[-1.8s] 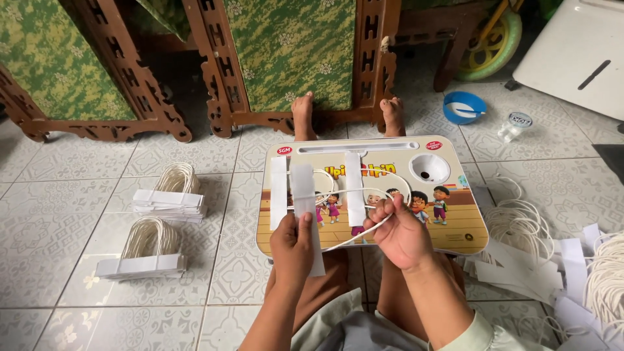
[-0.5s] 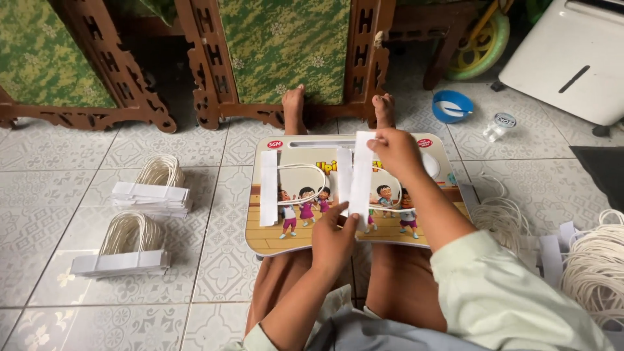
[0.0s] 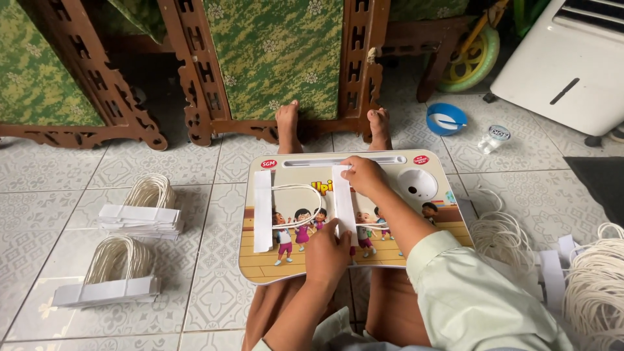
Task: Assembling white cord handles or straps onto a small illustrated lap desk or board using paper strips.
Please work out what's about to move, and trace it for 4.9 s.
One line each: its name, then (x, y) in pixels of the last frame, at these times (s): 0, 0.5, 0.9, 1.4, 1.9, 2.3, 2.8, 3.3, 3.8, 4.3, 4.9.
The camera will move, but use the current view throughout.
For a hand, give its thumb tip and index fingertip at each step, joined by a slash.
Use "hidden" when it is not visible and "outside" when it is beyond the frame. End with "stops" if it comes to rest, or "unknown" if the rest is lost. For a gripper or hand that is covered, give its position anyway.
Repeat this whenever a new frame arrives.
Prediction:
left hand: (347, 235)/(336, 224) (351, 237)/(335, 224) (349, 241)/(332, 224) (351, 240)/(333, 222) (345, 239)/(331, 224) (366, 239)/(365, 232) (374, 216)/(374, 197) (356, 227)/(350, 205) (364, 228)/(362, 221) stops
right hand: (345, 175)/(343, 166) (344, 175)/(341, 167) (340, 177)/(339, 169) (338, 179)/(338, 169) (340, 175)/(342, 165) (441, 179)/(435, 166) (460, 233)/(457, 222) (379, 225)/(385, 225) (383, 224)/(396, 226) (394, 217)/(402, 217) (401, 210)/(401, 206)

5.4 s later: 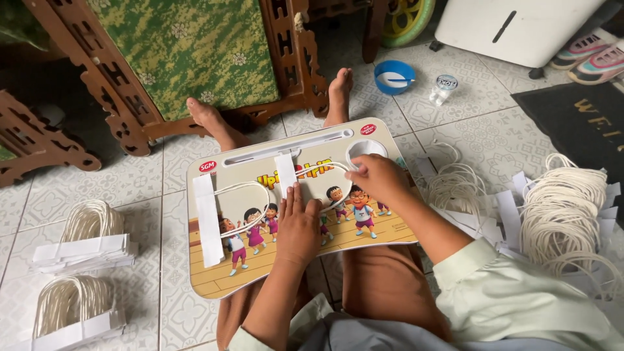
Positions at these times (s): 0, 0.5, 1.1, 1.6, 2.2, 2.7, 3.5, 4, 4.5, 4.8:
white cord handle with paper strip: hidden hidden hidden hidden (483, 229) (464, 232) (502, 220) (434, 216) (295, 264) (275, 266)
left hand: (318, 213)/(316, 210) (319, 213)/(316, 210) (321, 216)/(316, 209) (314, 217)/(310, 209) (462, 270)/(463, 257) (442, 231)/(420, 222) (464, 207)/(465, 210) (390, 194)/(400, 191) (262, 220)/(273, 239) (246, 218)/(259, 233)
right hand: (354, 177)/(354, 166) (345, 173)/(348, 172) (348, 177)/(347, 171) (403, 162)/(398, 152) (521, 243)/(512, 239) (490, 251)/(491, 246) (528, 223)/(527, 222) (481, 232)/(474, 231) (291, 229)/(290, 209) (275, 236)/(287, 229)

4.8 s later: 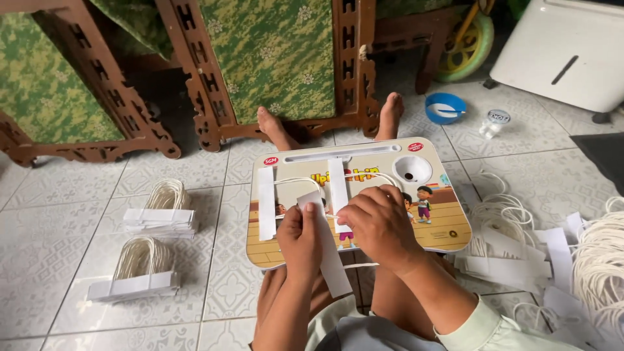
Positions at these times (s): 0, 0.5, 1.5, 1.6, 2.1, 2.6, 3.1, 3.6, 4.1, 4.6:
white cord handle with paper strip: (328, 244) (325, 244) (313, 244) (313, 245) (308, 233) (302, 224) (312, 222) (300, 217) (305, 223) (310, 226)
left hand: (306, 202)/(314, 217) (306, 202)/(314, 217) (294, 211)/(303, 226) (293, 212)/(302, 227) (291, 219)/(300, 232) (282, 209)/(297, 223) (300, 218)/(309, 232) (290, 209)/(299, 225) (294, 217)/(303, 231) (303, 219)/(308, 236)
right hand: (332, 217)/(341, 214) (336, 212)/(337, 212) (365, 205)/(357, 214) (366, 205)/(357, 214) (375, 200)/(366, 215) (343, 253)/(332, 232) (342, 235)/(335, 240) (350, 233)/(340, 236) (375, 215)/(364, 227) (396, 198)/(381, 217)

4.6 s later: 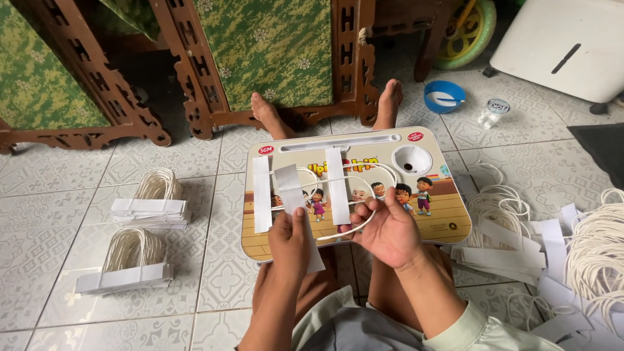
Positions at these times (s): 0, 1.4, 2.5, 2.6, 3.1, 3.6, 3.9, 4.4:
white cord handle with paper strip: (305, 215) (350, 219) (307, 210) (309, 211) (295, 210) (323, 218) (278, 189) (264, 197)
left hand: (298, 209)/(303, 226) (350, 241)/(333, 251) (310, 224)/(311, 230) (316, 226)/(311, 240) (301, 221)/(299, 237) (330, 234)/(317, 249) (277, 228)/(259, 207) (260, 221)/(251, 213)
right hand: (393, 188)/(377, 206) (354, 176)/(358, 192) (361, 174)/(351, 184) (361, 166)/(354, 175) (344, 215)/(340, 223) (334, 193)/(335, 182) (288, 159)/(286, 136) (271, 174)/(270, 160)

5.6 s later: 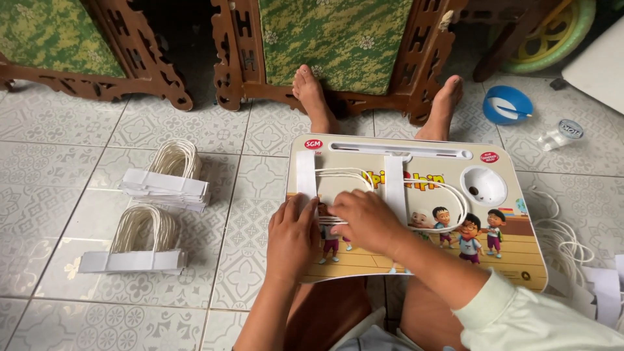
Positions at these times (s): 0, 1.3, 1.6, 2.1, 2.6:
white cord handle with paper strip: hidden hidden outside outside (601, 301)
left hand: (316, 222)/(316, 200) (296, 229)/(295, 206) (458, 283)/(466, 281) (562, 328)/(545, 308) (562, 315)/(531, 290)
right hand: (335, 228)/(331, 214) (382, 217)/(379, 209) (499, 290)/(491, 276) outside/(621, 329) (595, 316)/(592, 313)

